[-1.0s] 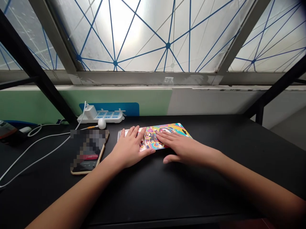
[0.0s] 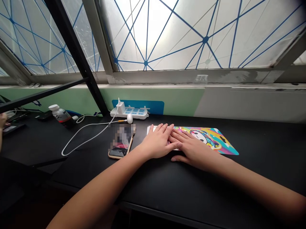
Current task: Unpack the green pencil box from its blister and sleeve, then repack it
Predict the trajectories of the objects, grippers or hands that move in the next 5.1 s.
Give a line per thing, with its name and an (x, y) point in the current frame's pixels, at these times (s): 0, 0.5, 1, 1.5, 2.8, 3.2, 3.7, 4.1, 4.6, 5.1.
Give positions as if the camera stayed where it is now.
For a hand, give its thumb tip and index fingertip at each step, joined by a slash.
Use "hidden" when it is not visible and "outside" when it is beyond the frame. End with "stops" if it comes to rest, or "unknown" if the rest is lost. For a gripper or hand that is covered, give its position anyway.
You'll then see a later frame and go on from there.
green pencil box with cartoon lids: hidden hidden hidden hidden (169, 136) (171, 135) (174, 132) (177, 133) stops
clear plastic blister tray: hidden hidden hidden (157, 138) (171, 139) (173, 136) (177, 133) (180, 134) stops
colorful printed backing card: (190, 139) (201, 139) (204, 141) (205, 141) (216, 143) (242, 149) (225, 173) (185, 159) (184, 159) (183, 153)
left hand: (182, 143)/(174, 125) (184, 147)/(175, 126) (159, 128)/(158, 117) (157, 128)/(158, 119) (177, 139)/(170, 127) unknown
right hand: (171, 159)/(163, 135) (180, 158)/(172, 135) (180, 158)/(172, 136) (183, 156)/(174, 136) (195, 148)/(183, 136) (226, 150)/(209, 140) (207, 178)/(185, 163) (155, 169)/(152, 153) (158, 169)/(153, 154) (161, 169)/(154, 156)

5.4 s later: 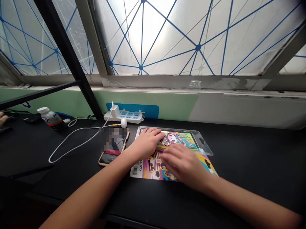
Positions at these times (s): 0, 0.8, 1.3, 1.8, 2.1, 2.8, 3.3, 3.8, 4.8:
green pencil box with cartoon lids: (170, 139) (171, 140) (171, 139) (176, 169) (178, 171) (182, 173) (184, 171) (183, 174) (179, 173)
clear plastic blister tray: (173, 140) (176, 144) (179, 146) stops
left hand: (157, 141)/(165, 136) (162, 140)/(161, 130) (157, 140)/(154, 131) (151, 177)/(155, 160) (153, 180)/(150, 154) (155, 184)/(144, 147) (156, 180)/(152, 160) (152, 170)/(148, 156) (152, 173)/(149, 149)
right hand: (164, 159)/(161, 159) (180, 143)/(181, 136) (187, 143)/(186, 135) (212, 189)/(204, 186) (204, 196)/(201, 175) (214, 151)/(216, 159) (215, 180)/(211, 163) (206, 170)/(221, 179) (184, 159)/(183, 161)

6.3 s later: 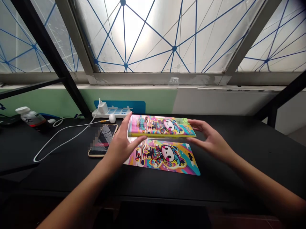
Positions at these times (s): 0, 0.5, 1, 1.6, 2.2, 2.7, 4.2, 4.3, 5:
green pencil box with cartoon lids: (160, 127) (156, 127) (158, 129) (156, 128) (155, 128) (153, 128) (157, 150) (159, 150) (162, 149)
clear plastic blister tray: (159, 138) (159, 138) (159, 138) (159, 127) (157, 127) (154, 127) stops
colorful printed backing card: (161, 156) (161, 156) (157, 153) (161, 144) (154, 140) stops
left hand: (144, 136)/(132, 113) (142, 133)/(137, 118) (146, 137)/(143, 122) (141, 135)/(146, 126) (146, 136)/(144, 124) (145, 134)/(142, 122) (139, 162)/(136, 138) (140, 162)/(135, 136) (139, 155)/(135, 143)
right hand: (187, 139)/(188, 123) (176, 132)/(175, 123) (169, 180)/(155, 157) (168, 166)/(157, 150) (167, 148)/(161, 146) (162, 133)/(162, 124) (176, 164)/(174, 146) (178, 162)/(175, 145) (192, 158)/(180, 140)

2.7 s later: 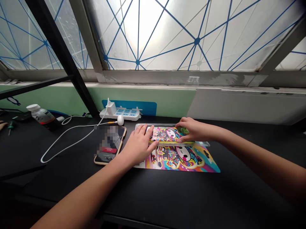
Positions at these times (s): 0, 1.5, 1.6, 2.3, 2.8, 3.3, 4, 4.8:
green pencil box with cartoon lids: (165, 135) (173, 164) (176, 165) (179, 164) (177, 162) (171, 161) (173, 166) (176, 161)
clear plastic blister tray: (169, 135) (174, 141) stops
left hand: (157, 141)/(153, 127) (152, 177)/(148, 148) (152, 178)/(147, 145) (152, 170)/(147, 153) (149, 163)/(145, 158) (153, 178)/(143, 143) (139, 158)/(145, 148) (139, 164)/(142, 144)
right hand: (177, 142)/(175, 130) (197, 184)/(194, 161) (200, 183)/(194, 159) (222, 182)/(201, 153) (204, 156)/(206, 162) (166, 155)/(168, 152) (179, 183)/(182, 180) (209, 164)/(202, 149)

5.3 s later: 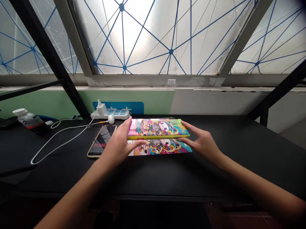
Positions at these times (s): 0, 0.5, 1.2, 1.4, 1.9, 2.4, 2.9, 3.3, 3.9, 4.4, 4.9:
green pencil box with cartoon lids: (157, 128) (154, 123) (153, 125) (153, 125) (150, 122) (149, 123) (149, 126) (150, 132) stops
clear plastic blister tray: (153, 128) (153, 128) (154, 125) (155, 125) (152, 122) (151, 123) (151, 127) (151, 134) stops
colorful printed backing card: (159, 146) (159, 146) (159, 146) (160, 144) (159, 146) (160, 151) (180, 156) (186, 140) (200, 139) (205, 137) (208, 136)
left hand: (142, 139)/(132, 117) (143, 132)/(135, 118) (150, 133)/(145, 122) (153, 133)/(149, 124) (150, 130)/(145, 121) (147, 128)/(146, 122) (147, 126)/(145, 129) (153, 133)/(148, 133) (155, 136)/(153, 128) stops
right hand: (179, 137)/(181, 121) (172, 131)/(171, 120) (167, 141)/(163, 130) (161, 164)/(153, 148) (163, 156)/(161, 152) (164, 140)/(170, 140) (180, 136)/(189, 141) (181, 128)/(182, 129) (184, 129)/(185, 131) (183, 126)/(186, 128) (184, 126)/(187, 127)

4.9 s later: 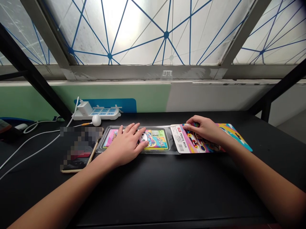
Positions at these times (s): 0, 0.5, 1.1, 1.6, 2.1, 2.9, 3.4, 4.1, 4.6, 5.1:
green pencil box with cartoon lids: (140, 139) (147, 144) (156, 144) hidden hidden hidden hidden hidden (152, 138) (151, 137)
clear plastic blister tray: (141, 141) (147, 145) (159, 145) hidden hidden hidden hidden hidden (153, 139) (153, 139)
colorful printed backing card: (210, 138) (198, 147) (207, 145) (170, 143) (168, 140) (167, 141) (166, 142) (161, 137) (159, 151) (156, 151)
left hand: (147, 141)/(146, 129) (159, 145)/(158, 136) (136, 122)/(143, 122) (132, 121)/(140, 121) (136, 133)/(139, 122) (135, 130)/(134, 122) (126, 116)/(134, 118) (143, 129)/(140, 122) (153, 148)/(146, 142) (147, 149)/(145, 129)
right hand: (183, 126)/(186, 127) (171, 131)/(174, 134) (184, 131)/(184, 127) (145, 132)/(146, 126) (172, 127)/(173, 125) (178, 130)/(179, 132) (181, 136)/(180, 133) (177, 132)/(184, 127) (179, 149)/(166, 133) (171, 149)/(164, 134)

